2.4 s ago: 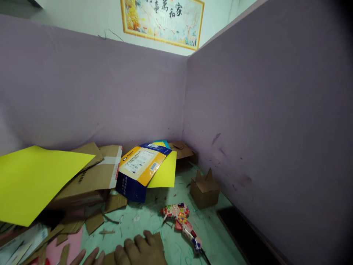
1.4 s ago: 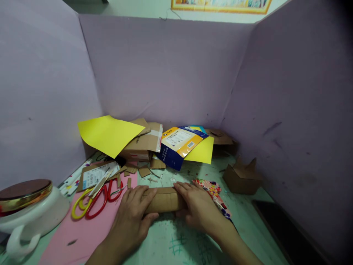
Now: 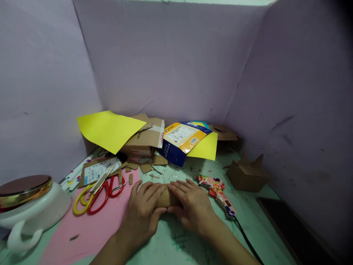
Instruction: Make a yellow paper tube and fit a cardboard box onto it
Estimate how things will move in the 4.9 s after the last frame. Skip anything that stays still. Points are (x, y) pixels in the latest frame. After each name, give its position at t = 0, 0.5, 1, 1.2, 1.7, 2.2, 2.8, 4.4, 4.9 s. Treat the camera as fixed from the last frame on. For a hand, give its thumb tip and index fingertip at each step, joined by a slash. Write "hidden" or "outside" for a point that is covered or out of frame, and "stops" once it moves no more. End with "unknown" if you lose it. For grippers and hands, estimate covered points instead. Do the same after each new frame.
brown cardboard tube: (164, 197) (164, 197) (165, 197) (165, 197) (164, 197) (167, 196) (169, 190) hidden (185, 200)
left hand: (158, 204)/(165, 189) (159, 203)/(166, 190) (161, 202)/(167, 191) (160, 201)/(167, 191) (147, 191)/(143, 177) (146, 187)/(142, 203) unknown
right hand: (170, 210)/(166, 188) (169, 209)/(165, 189) (169, 206)/(166, 190) (169, 206)/(165, 191) (173, 213)/(175, 174) (191, 184)/(191, 190) (182, 195)/(183, 193) unknown

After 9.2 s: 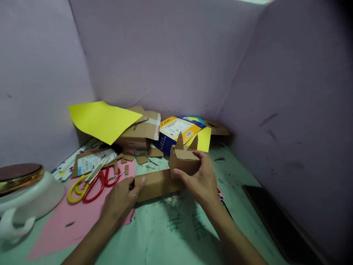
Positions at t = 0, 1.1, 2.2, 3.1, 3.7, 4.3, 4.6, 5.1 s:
brown cardboard tube: (159, 185) (165, 187) (155, 206) (156, 184) (163, 179) (160, 178) (158, 177) (157, 176)
small cardboard box with pointed ears: (185, 162) (164, 167) (159, 165) (182, 151) (182, 174) (180, 170) stops
left hand: (143, 178)/(139, 190) (147, 181)/(141, 186) (136, 176)/(135, 187) (138, 163)/(139, 174) (147, 159)/(147, 161) (147, 158)/(146, 161) (145, 157)/(144, 159) (143, 163)/(138, 169)
right hand: (176, 169)/(194, 152) (175, 182)/(174, 156) (152, 171)/(170, 148) (186, 153)/(196, 126) (187, 174)/(197, 148) (177, 182)/(197, 148) (176, 184)/(190, 150) (176, 184)/(192, 150)

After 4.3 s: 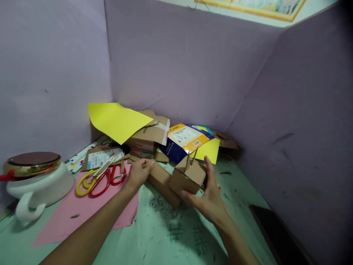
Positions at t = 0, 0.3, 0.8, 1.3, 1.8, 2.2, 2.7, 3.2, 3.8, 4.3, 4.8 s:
left hand: (153, 161)/(152, 164) (152, 160)/(151, 162) (150, 166)/(144, 171) (151, 167)/(144, 173) (151, 167)/(143, 171) (151, 167)/(143, 173) (151, 167)/(142, 174) (146, 159)/(143, 164) (142, 158)/(142, 164) (146, 162)/(146, 168) (146, 162)/(145, 168)
right hand: (183, 189)/(206, 157) (181, 192)/(199, 159) (181, 192)/(201, 159) (179, 194)/(200, 159) (181, 193)/(198, 159) stops

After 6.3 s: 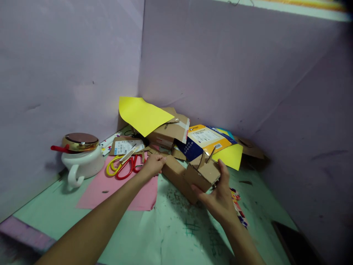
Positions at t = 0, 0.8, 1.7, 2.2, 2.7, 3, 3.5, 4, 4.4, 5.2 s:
right hand: (194, 184)/(218, 159) (194, 185)/(217, 160) (194, 185)/(218, 159) (194, 185)/(217, 160) (193, 185)/(217, 160) (194, 185)/(217, 160) (192, 185)/(226, 160) (190, 186)/(223, 163) (190, 185)/(218, 164) (189, 186)/(218, 164)

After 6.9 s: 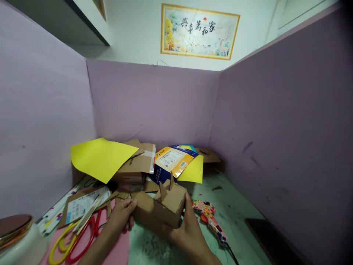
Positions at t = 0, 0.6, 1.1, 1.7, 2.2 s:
left hand: (140, 197)/(137, 209) (140, 203)/(140, 207) (141, 204)/(141, 208) (139, 201)/(139, 206) (135, 198)/(136, 202)
right hand: (162, 226)/(180, 186) (162, 229)/(178, 188) (165, 228)/(178, 191) (162, 227)/(174, 191) (163, 228)/(175, 192)

